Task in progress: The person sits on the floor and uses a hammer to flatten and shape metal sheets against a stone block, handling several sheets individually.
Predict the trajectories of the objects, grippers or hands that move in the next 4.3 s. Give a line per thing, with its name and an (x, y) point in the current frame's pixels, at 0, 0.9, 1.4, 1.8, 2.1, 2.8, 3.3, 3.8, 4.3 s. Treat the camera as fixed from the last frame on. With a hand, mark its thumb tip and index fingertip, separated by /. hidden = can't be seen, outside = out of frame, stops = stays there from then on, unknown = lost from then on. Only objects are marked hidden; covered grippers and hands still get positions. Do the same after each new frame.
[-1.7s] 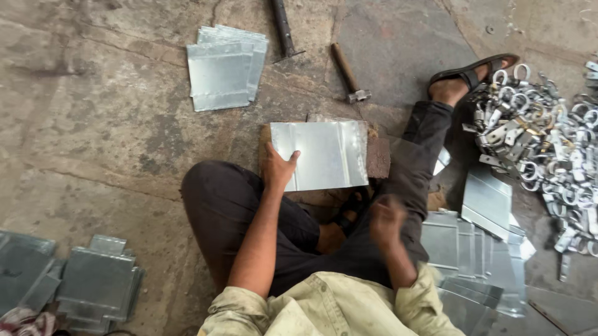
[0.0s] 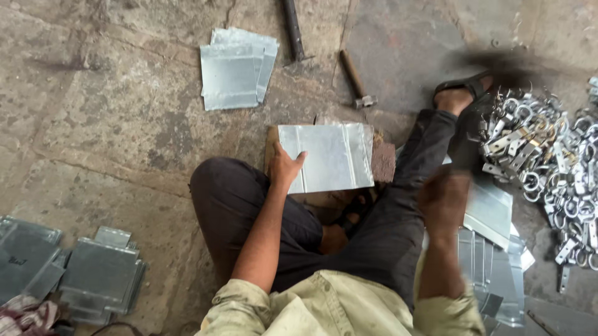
creased galvanized metal sheet: (326, 159) (327, 156) (327, 153) (322, 154) (327, 150) (328, 146) (325, 155) (314, 132) (332, 126)
ball-peen hammer with dark handle: (472, 126) (535, 218) (517, 126) (360, 151) (502, 107) (505, 104) (382, 143) (392, 176) (396, 185)
left hand: (306, 153)/(278, 142) (307, 152)/(278, 141) (306, 151)/(281, 142) (305, 148)/(281, 142) (306, 148)/(282, 139) (307, 147)/(281, 136) (304, 149)/(278, 137) (292, 139)/(273, 138) (312, 160)/(299, 163)
right hand: (439, 184)/(436, 178) (496, 203)/(484, 175) (464, 172)/(448, 162) (373, 168)/(369, 176) (450, 168)/(431, 161) (479, 162)/(452, 155) (380, 170)/(373, 177) (387, 196)/(382, 202) (383, 202)/(381, 205)

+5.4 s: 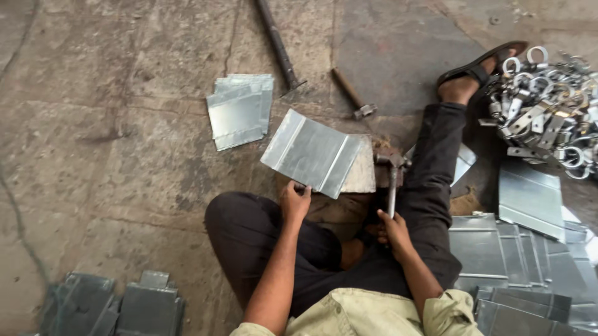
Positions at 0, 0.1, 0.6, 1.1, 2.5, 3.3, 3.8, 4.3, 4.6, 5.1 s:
creased galvanized metal sheet: (311, 153) (312, 155) (308, 161) (298, 163) (309, 155) (311, 154) (307, 158) stops
ball-peen hammer with dark handle: (392, 191) (392, 192) (390, 196) (389, 190) (356, 204) (368, 200) (364, 199) (358, 199) stops
left hand: (311, 184)/(301, 184) (308, 184)/(300, 184) (318, 190)/(308, 182) (319, 192)/(319, 184) (286, 165)/(271, 157) (288, 163)/(266, 153) (288, 169)/(267, 158) (287, 168)/(266, 156) stops
right hand: (380, 210)/(384, 215) (381, 213)/(384, 218) (374, 216)/(376, 221) (374, 210)/(380, 218) (358, 221)/(361, 228) (368, 223)/(367, 235) (370, 222)/(366, 235) (362, 218)/(362, 234) (364, 212)/(362, 230) (364, 211)/(361, 230)

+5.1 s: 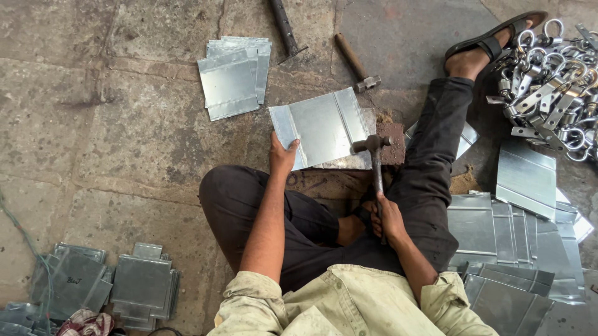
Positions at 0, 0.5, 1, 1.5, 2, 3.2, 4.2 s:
creased galvanized metal sheet: (319, 128) (318, 127) (320, 129) (325, 125) (328, 119) (330, 125) (328, 119)
ball-peen hammer with dark handle: (377, 175) (379, 175) (380, 175) (385, 172) (391, 164) (377, 174) (458, 139)
left hand: (297, 140)/(281, 131) (299, 140)/(279, 131) (302, 141)/(278, 130) (305, 138)/(281, 124) (313, 133)/(284, 118) (308, 133)/(286, 122) (302, 125)/(285, 116)
right hand: (381, 192)/(376, 211) (382, 191)/(377, 209) (383, 190)/(378, 211) (387, 189)/(380, 208) (393, 184)/(384, 202) (377, 194)/(376, 203) (453, 180)/(451, 176)

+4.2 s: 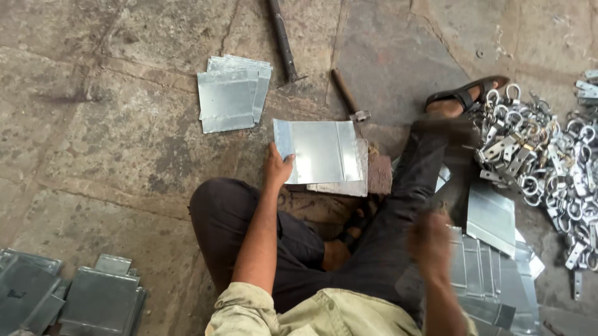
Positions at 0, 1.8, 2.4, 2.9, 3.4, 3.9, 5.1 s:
creased galvanized metal sheet: (318, 152) (319, 153) (320, 158) (320, 160) (319, 161) (317, 168) (318, 171)
ball-peen hammer with dark handle: (437, 182) (365, 199) (417, 202) (544, 232) (432, 168) (364, 188) (363, 191)
left hand: (292, 155)/(276, 145) (296, 159)/(277, 148) (298, 161)/(278, 149) (297, 159)/(277, 147) (295, 163)/(276, 150) (293, 167)/(271, 149) (293, 175)/(274, 165)
right hand: (434, 218)/(430, 214) (381, 220)/(383, 218) (428, 222)/(410, 217) (491, 232)/(462, 220) (426, 211)/(414, 211) (377, 211)/(376, 216) (379, 211)/(376, 217)

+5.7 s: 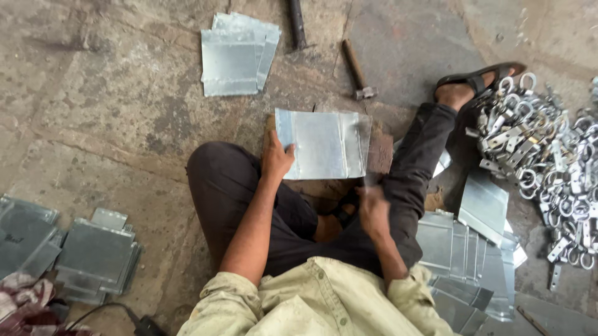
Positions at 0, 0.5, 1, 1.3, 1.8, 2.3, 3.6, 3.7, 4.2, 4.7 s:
creased galvanized metal sheet: (320, 145) (321, 147) (320, 149) (321, 149) (323, 152) (322, 150) (317, 153) (317, 148) (346, 114) (337, 143)
ball-peen hammer with dark handle: (371, 168) (526, 220) (520, 150) (393, 156) (536, 191) (476, 115) (368, 141) (386, 129) (397, 186) (393, 177)
left hand: (293, 146)/(272, 129) (295, 147)/(271, 130) (296, 146)/(273, 129) (296, 147)/(273, 133) (299, 149)/(274, 125) (298, 147)/(274, 123) (294, 150)/(271, 128) (291, 148)/(270, 129) (306, 140)/(310, 135) (321, 165)/(317, 142)
right hand: (362, 185)/(362, 186) (460, 203)/(445, 183) (492, 181)/(464, 174) (384, 175)/(378, 177) (478, 190)/(447, 172) (443, 167)/(432, 164) (378, 163)/(365, 176) (392, 160)/(377, 173) (391, 195)/(384, 207) (389, 194)/(381, 206)

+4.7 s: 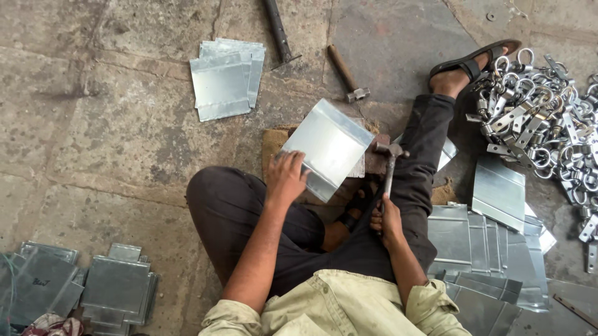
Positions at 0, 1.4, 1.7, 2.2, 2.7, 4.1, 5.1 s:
creased galvanized metal sheet: (326, 149) (316, 138) (317, 141) (316, 138) (317, 139) (316, 141) (316, 148)
ball-peen hammer with dark handle: (390, 175) (368, 184) (367, 183) (510, 283) (543, 228) (442, 189) (461, 106)
left hand: (313, 173)/(307, 151) (293, 136)/(270, 131) (298, 136)/(275, 136) (298, 136)/(270, 132) (298, 134)/(270, 131) (294, 139)/(268, 139) (294, 139)/(267, 137)
right hand: (387, 193)/(381, 206) (365, 206)/(360, 201) (370, 201)/(363, 214) (454, 254)/(442, 231) (505, 241)/(479, 217) (413, 191)/(393, 177) (440, 161)/(427, 162)

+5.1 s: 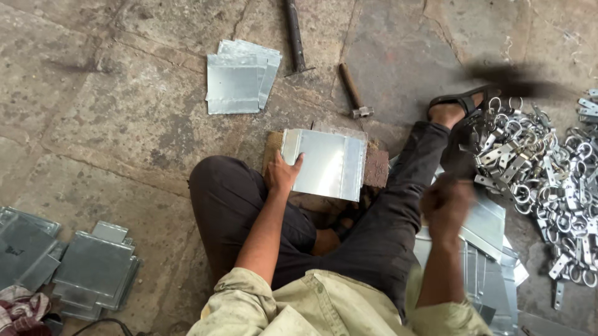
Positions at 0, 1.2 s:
ball-peen hammer with dark handle: (472, 140) (366, 153)
right hand: (449, 188)/(435, 188) (377, 170)/(374, 182)

